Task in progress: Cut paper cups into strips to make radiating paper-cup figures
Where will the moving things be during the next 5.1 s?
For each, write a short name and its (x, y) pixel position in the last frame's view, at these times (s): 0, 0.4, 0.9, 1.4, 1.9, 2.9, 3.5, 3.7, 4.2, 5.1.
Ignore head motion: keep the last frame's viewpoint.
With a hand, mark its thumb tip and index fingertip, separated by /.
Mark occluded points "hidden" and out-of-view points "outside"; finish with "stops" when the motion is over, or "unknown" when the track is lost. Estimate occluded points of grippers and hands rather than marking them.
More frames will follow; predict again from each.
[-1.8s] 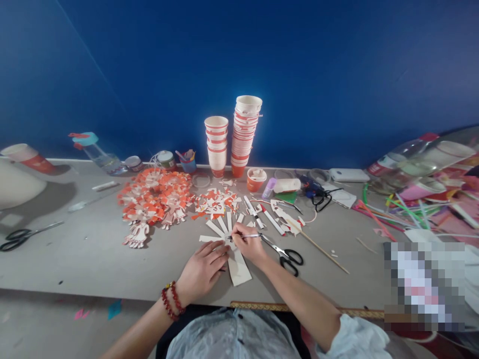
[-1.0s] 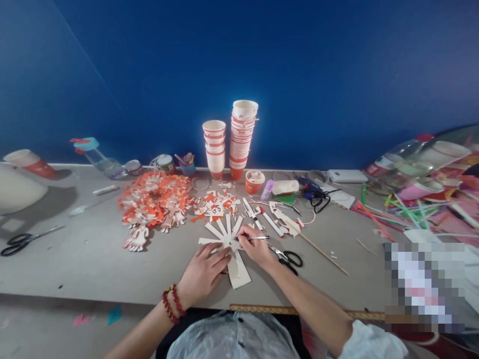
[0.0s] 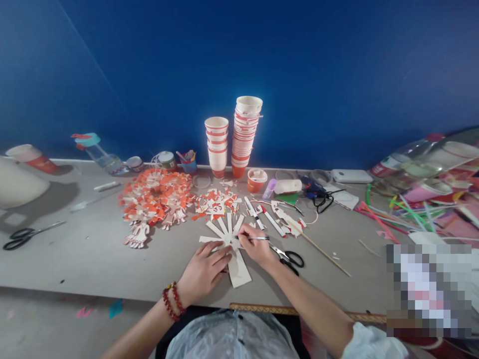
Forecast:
right hand: (242, 236)/(241, 241) (241, 236)/(241, 243) (242, 237)/(243, 244) (244, 235)/(244, 241) (242, 235)/(243, 241) (238, 234)/(235, 232) (242, 236)/(239, 237) stops

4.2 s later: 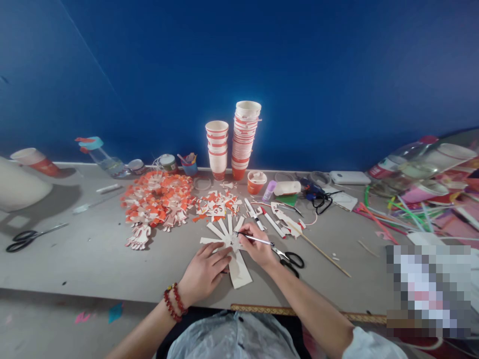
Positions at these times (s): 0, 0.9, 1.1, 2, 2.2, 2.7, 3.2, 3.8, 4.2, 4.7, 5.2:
clear pen with black grip: (255, 239) (259, 239) (259, 239) (261, 257) (257, 273) (260, 277) (248, 236) (244, 238) stops
left hand: (222, 270)/(233, 261) (222, 269)/(232, 262) (223, 269)/(232, 262) (221, 263)/(221, 267) (235, 276)/(227, 275) (239, 283)/(230, 280) (228, 264)/(233, 256) stops
right hand: (241, 236)/(240, 234) (243, 235)/(243, 236) (243, 234)/(243, 236) (247, 249)/(248, 259) (244, 263)/(245, 276) (245, 266)/(243, 280) (236, 236)/(234, 235) (233, 238)/(228, 236) (234, 237)/(232, 242) stops

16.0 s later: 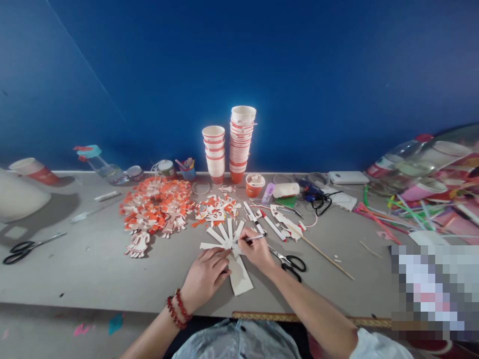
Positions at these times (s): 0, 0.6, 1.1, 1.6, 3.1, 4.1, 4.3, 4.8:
clear pen with black grip: (252, 238) (254, 238) (253, 237) (253, 238) (264, 261) (268, 293) (267, 299) (263, 297)
left hand: (230, 271)/(231, 268) (230, 271)/(232, 268) (230, 271)/(231, 268) (229, 271)/(231, 268) (229, 271)/(231, 272) (248, 302)/(241, 298) (251, 312)/(240, 307) (241, 291)/(247, 296)
right hand: (242, 240)/(242, 244) (243, 240)/(243, 244) (243, 240)/(242, 244) (243, 240)/(243, 245) (248, 258)/(248, 266) (249, 288)/(248, 300) (257, 294)/(251, 303) unknown

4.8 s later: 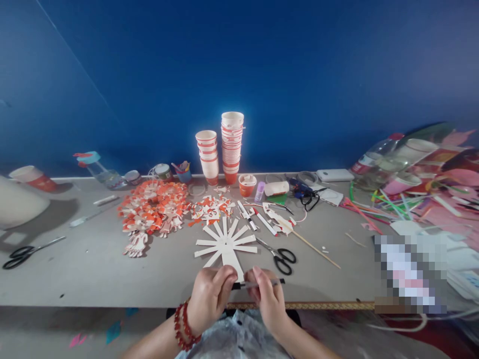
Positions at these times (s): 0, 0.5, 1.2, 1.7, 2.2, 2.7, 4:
clear pen with black grip: (253, 284) (206, 213) (209, 219) stops
white marker with black band: (247, 216) (245, 214) (253, 238) (273, 238) (242, 239) stops
left hand: (233, 280)/(239, 285) (211, 212)/(208, 215) (238, 250)/(236, 251) (219, 270)/(221, 268) (224, 270)/(225, 269) stops

